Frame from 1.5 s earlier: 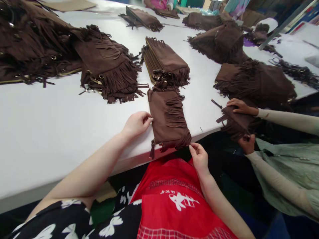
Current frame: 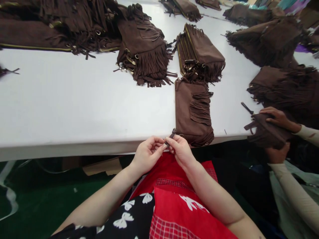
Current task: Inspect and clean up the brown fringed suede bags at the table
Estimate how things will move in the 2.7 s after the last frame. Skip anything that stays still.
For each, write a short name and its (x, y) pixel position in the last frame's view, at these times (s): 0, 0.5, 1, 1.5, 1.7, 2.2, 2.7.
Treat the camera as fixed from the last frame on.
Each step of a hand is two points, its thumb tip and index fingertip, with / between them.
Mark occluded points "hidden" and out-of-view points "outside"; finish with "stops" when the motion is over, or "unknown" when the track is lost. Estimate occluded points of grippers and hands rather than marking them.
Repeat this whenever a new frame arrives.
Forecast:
brown fringed suede bag: (193, 112) (200, 110) (207, 109) (204, 112) stops

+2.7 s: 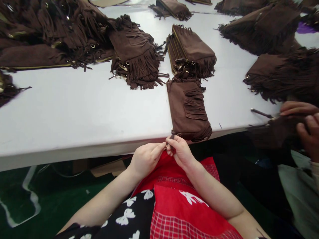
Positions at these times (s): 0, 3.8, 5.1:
brown fringed suede bag: (188, 109) (221, 96) (204, 108)
left hand: (163, 150)/(167, 145) (164, 99)/(165, 96) (175, 131)/(178, 130)
right hand: (166, 138)/(168, 143) (235, 99)/(238, 80) (181, 132)/(179, 138)

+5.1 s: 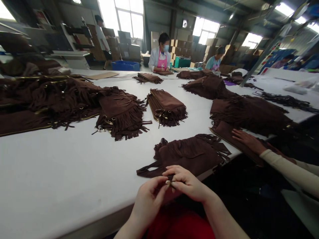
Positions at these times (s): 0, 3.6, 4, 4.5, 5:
brown fringed suede bag: (187, 155) (204, 170) (202, 169) (194, 164) (196, 166)
left hand: (166, 185)/(169, 182) (176, 157)/(186, 157) (186, 154)/(183, 142) (184, 150)/(181, 140) (184, 150)/(180, 140)
right hand: (172, 184)/(172, 193) (211, 223)/(206, 217) (206, 229)/(200, 211) (186, 226)/(183, 212) (196, 224)/(199, 206)

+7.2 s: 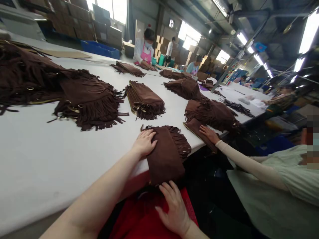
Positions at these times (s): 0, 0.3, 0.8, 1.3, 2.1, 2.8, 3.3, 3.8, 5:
right hand: (161, 209)/(161, 190) (153, 203)/(152, 188) (164, 213)/(163, 214) (190, 227)/(187, 211) (176, 195)/(183, 176) (176, 188)/(175, 190) (194, 192)/(192, 179) unknown

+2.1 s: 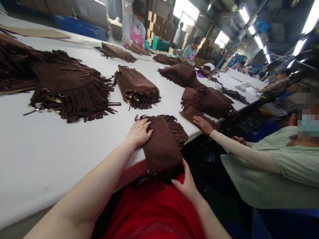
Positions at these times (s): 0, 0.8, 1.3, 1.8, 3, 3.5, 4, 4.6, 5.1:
right hand: (174, 179)/(180, 162) (173, 172)/(172, 174) (190, 175)/(188, 164) unknown

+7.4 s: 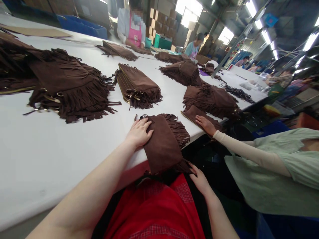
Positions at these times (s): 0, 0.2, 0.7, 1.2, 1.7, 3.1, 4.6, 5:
right hand: (190, 173)/(187, 163) (190, 170)/(188, 165) (178, 171)/(178, 158) (184, 172)/(182, 170) (201, 171)/(201, 169) (171, 165)/(171, 163) (197, 173)/(195, 172) (194, 181)/(196, 170)

